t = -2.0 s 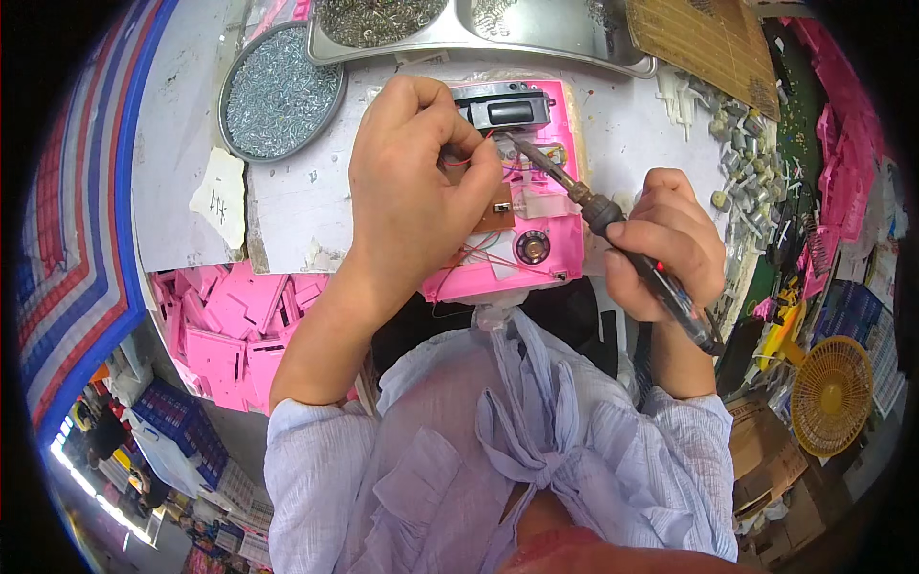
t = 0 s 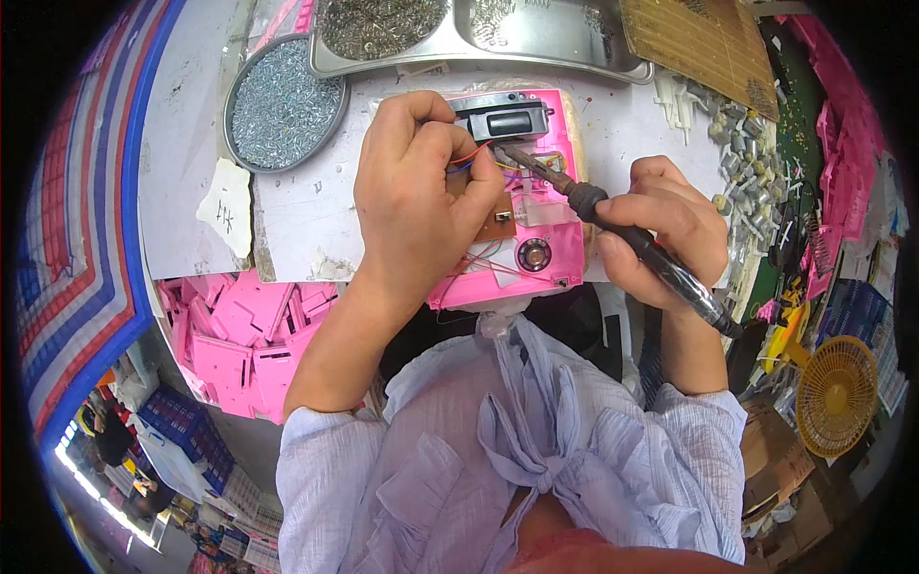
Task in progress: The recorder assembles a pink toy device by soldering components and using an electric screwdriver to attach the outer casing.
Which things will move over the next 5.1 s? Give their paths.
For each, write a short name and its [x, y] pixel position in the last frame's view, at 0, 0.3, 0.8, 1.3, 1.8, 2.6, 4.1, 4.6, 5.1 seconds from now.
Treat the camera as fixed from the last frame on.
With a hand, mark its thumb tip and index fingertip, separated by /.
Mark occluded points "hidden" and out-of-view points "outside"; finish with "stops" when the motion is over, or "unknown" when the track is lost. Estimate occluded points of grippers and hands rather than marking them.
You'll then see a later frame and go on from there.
black soldering iron: [600, 210] [603, 217] [650, 228] [695, 231] [622, 168] [679, 214] [651, 288] [657, 286] [652, 293]
left hand: [479, 158]/[461, 152] [477, 157]/[461, 151] [477, 155]/[458, 152] [528, 201]/[542, 188] [527, 198]/[524, 185] [512, 215]/[518, 201] [503, 243]/[512, 223] [507, 243]/[520, 227] [507, 247]/[525, 231]
right hand: [592, 232]/[606, 205] [597, 239]/[613, 214] [646, 251]/[665, 225] [691, 257]/[716, 230] [585, 204]/[602, 150] [631, 250]/[667, 212] [640, 298]/[649, 276] [646, 301]/[657, 276] [637, 303]/[647, 282]

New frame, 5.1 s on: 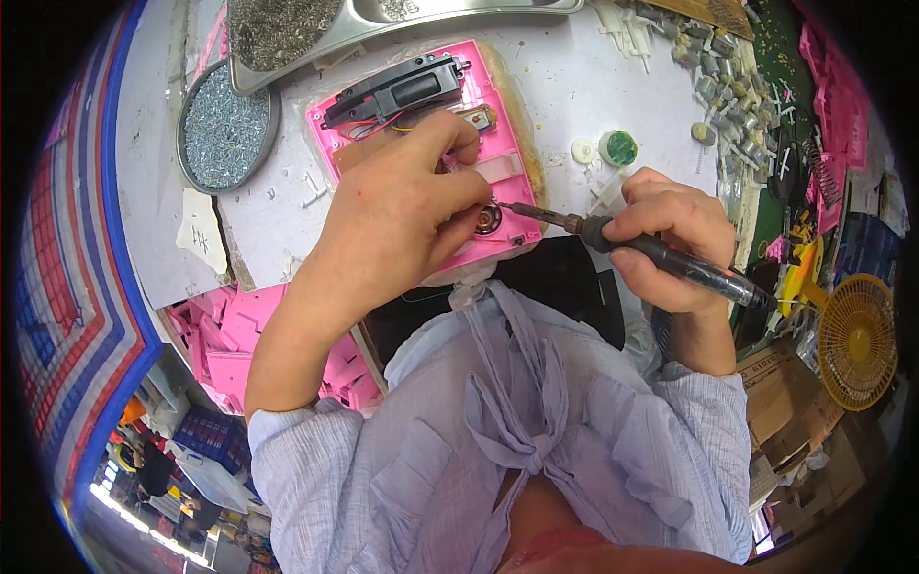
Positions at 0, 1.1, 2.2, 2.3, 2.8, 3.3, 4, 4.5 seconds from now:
black soldering iron: [617, 240] [650, 241] [831, 197] stops
left hand: [460, 214]/[472, 194] [462, 212]/[471, 195] [433, 207]/[444, 189] [430, 211]/[435, 190] [427, 205]/[424, 189] [451, 203]/[460, 182] [435, 212]/[455, 195] [444, 196]/[460, 168]
right hand: [609, 254]/[614, 229] [647, 255]/[657, 222] [835, 229]/[822, 215] [812, 239]/[806, 217] [488, 229]/[501, 214] [490, 227]/[490, 210] [503, 229]/[498, 214] [490, 119]/[516, 113]

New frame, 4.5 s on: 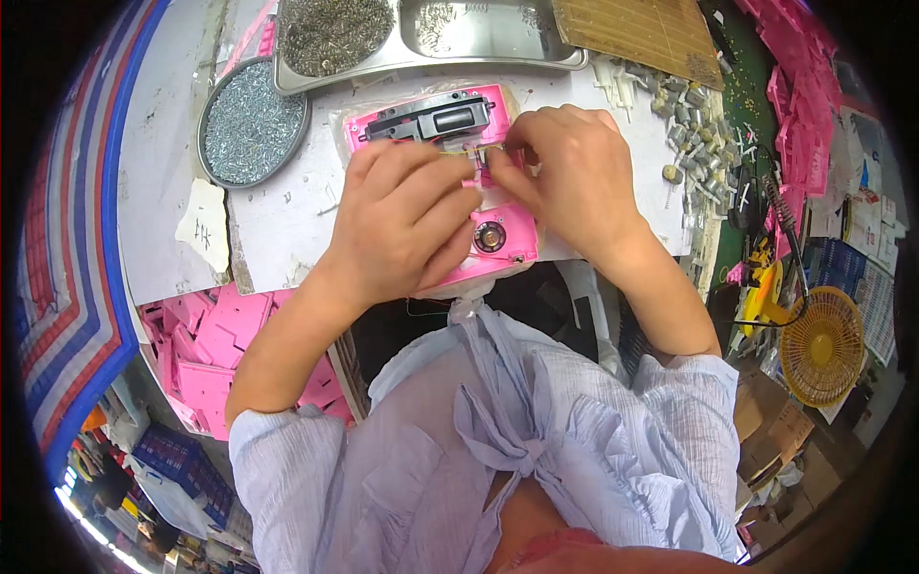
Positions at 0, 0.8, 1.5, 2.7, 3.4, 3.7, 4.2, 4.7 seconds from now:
pink plastic casing cover: hidden hidden hidden hidden [790, 138] [808, 115] [791, 57] [719, 130]
left hand: [456, 216]/[476, 192] [462, 162]/[466, 144] [483, 146]/[496, 130] [482, 138]/[500, 121] [346, 210]/[357, 184] [330, 235]/[333, 216] [403, 217]/[409, 200] [445, 234]/[465, 213]
right hand: [499, 153]/[521, 151] [519, 153]/[524, 144] [512, 157]/[526, 152] [506, 151]/[519, 148] [766, 91]/[768, 89] [773, 51]/[776, 48] [853, 122]/[861, 128] [798, 191]/[814, 196]

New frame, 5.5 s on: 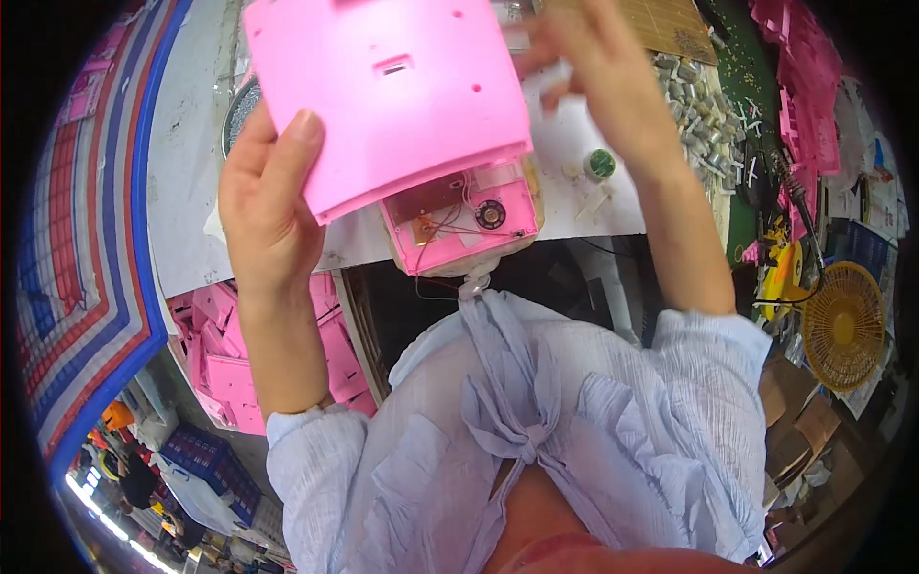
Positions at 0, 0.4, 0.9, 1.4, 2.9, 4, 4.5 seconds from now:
pink plastic casing cover: [388, 86] [463, 160] [458, 161] [293, 128] [292, 169] [296, 179] [299, 177]
left hand: [324, 126]/[338, 79] [430, 197]/[380, 124] [426, 199]/[382, 133] [215, 158]/[193, 128] [230, 203]/[207, 175] [238, 209]/[216, 183] [240, 209]/[217, 181]
right hand: [535, 34]/outside [537, 200]/[537, 140] [531, 190]/[519, 142] [499, 219]/[492, 190] [481, 217]/[493, 199] [478, 208]/[480, 196] [479, 212]/[478, 198]

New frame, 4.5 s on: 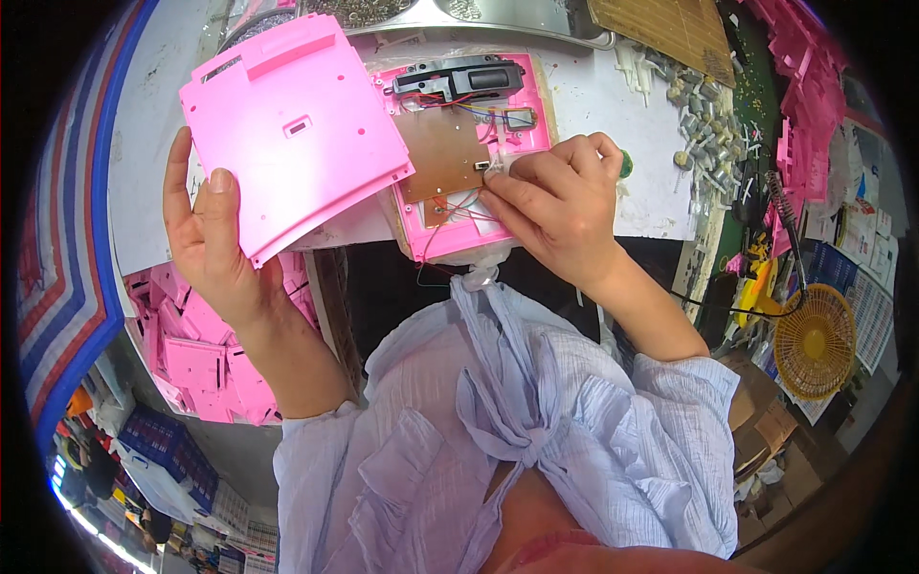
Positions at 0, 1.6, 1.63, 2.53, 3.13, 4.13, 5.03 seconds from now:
pink plastic casing cover: [293, 136] [498, 142] [493, 143] [463, 152] [464, 149] [464, 143] [470, 137]
left hand: [219, 170]/[194, 135] [461, 169]/[438, 93] [457, 171]/[433, 97] [414, 200]/[382, 143] [429, 216]/[459, 167] [438, 221]/[454, 169] [453, 210]/[476, 159]
right hand: [493, 197]/[497, 183] [557, 189]/[568, 130] [553, 190]/[561, 132] [530, 195]/[511, 146] [543, 190]/[519, 150] [533, 112]/[558, 117] [538, 170]/[559, 147]

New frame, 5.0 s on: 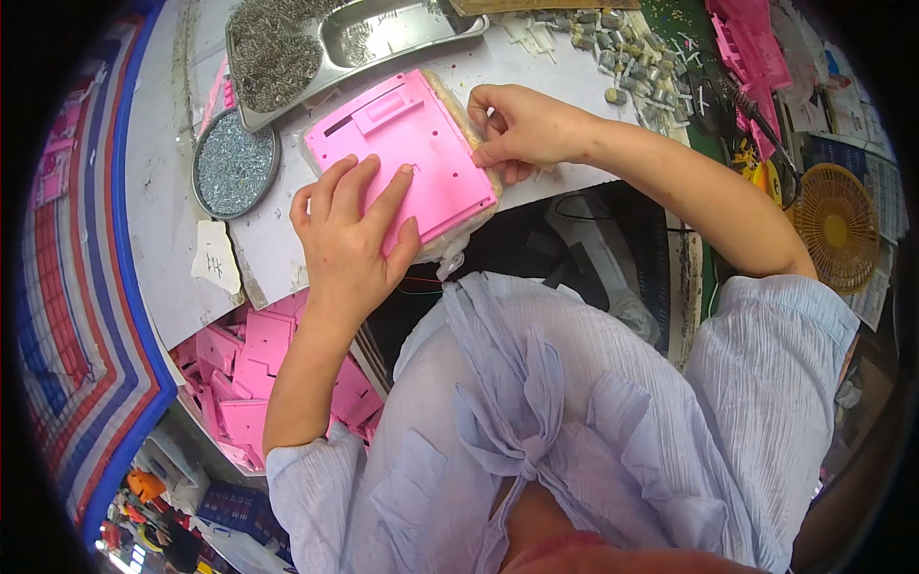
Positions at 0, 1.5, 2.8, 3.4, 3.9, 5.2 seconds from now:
left hand: [407, 221]/[407, 173] [306, 180]/[312, 176] [243, 183]/[239, 187] [221, 187]/[217, 190] [382, 180]/[385, 172] [229, 171]/[226, 185]
right hand: [469, 162]/[483, 135] [423, 63]/[418, 59] [249, 142]/[246, 139] [438, 133]/[441, 118] [453, 143]/[447, 129] unknown

